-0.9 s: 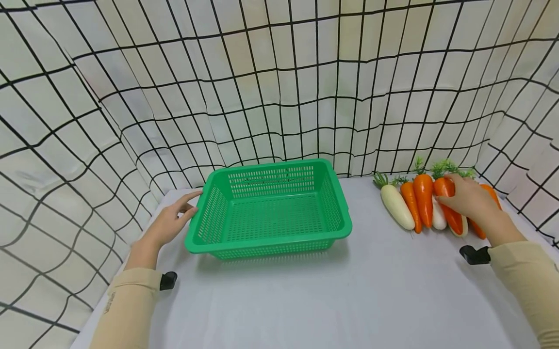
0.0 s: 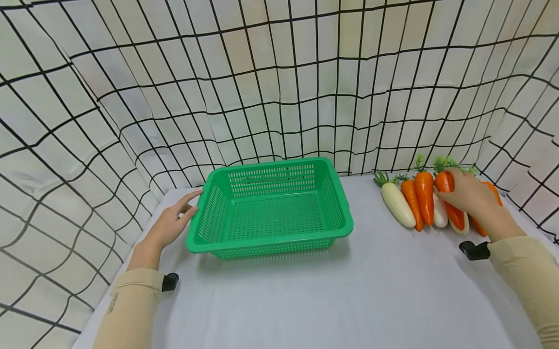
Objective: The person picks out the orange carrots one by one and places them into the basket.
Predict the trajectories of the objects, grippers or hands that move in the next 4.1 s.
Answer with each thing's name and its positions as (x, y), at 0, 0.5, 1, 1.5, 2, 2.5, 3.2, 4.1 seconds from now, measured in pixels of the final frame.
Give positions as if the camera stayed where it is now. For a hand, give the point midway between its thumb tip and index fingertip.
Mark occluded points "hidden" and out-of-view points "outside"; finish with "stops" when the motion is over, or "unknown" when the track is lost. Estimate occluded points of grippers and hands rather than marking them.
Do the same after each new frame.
orange carrot with green top: (451, 200) (454, 186) (433, 181) (400, 179) (364, 177) (343, 173) (317, 172) (298, 182)
right hand: (429, 182) (435, 168) (413, 161) (378, 161) (344, 158) (326, 154) (299, 152) (281, 165)

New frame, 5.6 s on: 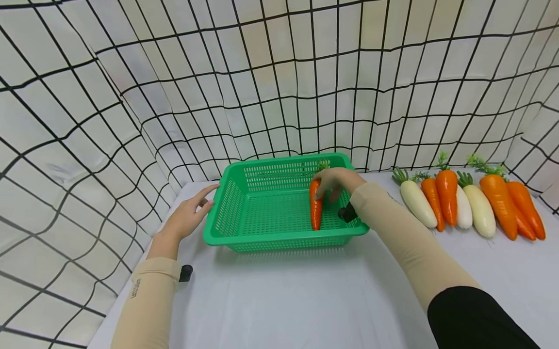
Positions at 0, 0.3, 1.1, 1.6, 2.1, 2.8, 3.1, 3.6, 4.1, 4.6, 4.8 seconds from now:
right hand: (302, 190) (302, 191) (305, 181) (308, 170) (331, 157) (381, 159) (405, 161) (430, 171) (435, 174) (431, 178) (430, 179)

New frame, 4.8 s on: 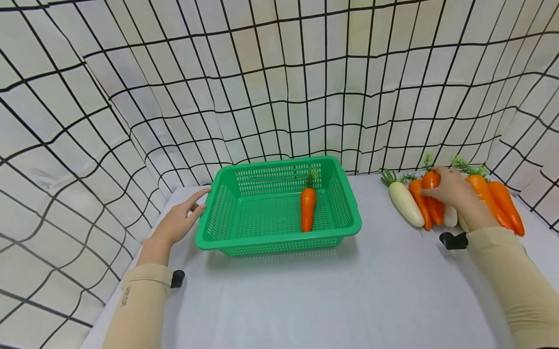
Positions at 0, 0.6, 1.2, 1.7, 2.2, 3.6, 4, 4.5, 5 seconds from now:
orange carrot with green top: (434, 198) (437, 192) (427, 180) (406, 175) (386, 169) (335, 164) (321, 166) (309, 169) (295, 178)
right hand: (416, 180) (419, 175) (408, 162) (387, 155) (368, 148) (319, 145) (305, 149) (293, 151) (277, 161)

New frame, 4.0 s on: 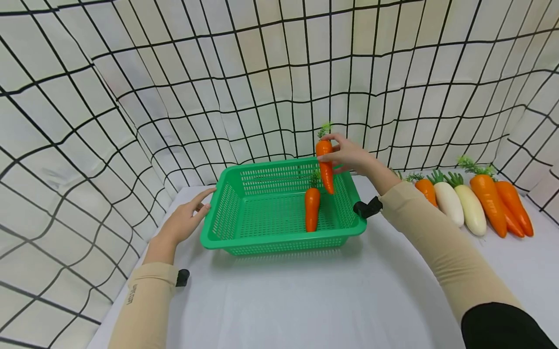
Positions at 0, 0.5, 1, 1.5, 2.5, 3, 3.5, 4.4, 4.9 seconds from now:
orange carrot with green top: (326, 166) (314, 168) (300, 177) (296, 191) (300, 208) stops
right hand: (309, 149) (297, 150) (282, 161) (277, 177) (284, 192) (286, 194) (288, 194) (294, 176) (314, 165)

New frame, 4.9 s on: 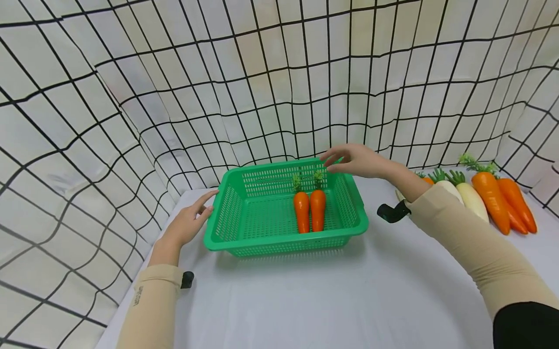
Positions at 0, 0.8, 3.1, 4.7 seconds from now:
orange carrot with green top: (427, 181) (427, 181) (427, 198) (434, 193)
right hand: (315, 166) (372, 162) (410, 183) (416, 175)

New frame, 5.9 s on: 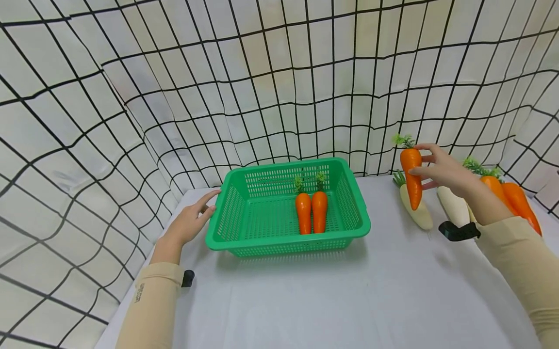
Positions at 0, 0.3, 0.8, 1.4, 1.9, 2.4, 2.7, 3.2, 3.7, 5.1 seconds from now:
orange carrot with green top: (413, 177) (396, 175) (375, 172) (350, 166) (330, 165) (312, 166) (302, 172) (290, 183) (288, 190) (278, 216)
right hand: (400, 158) (383, 155) (362, 153) (337, 146) (316, 146) (297, 147) (285, 153) (274, 166) (270, 174) (269, 201)

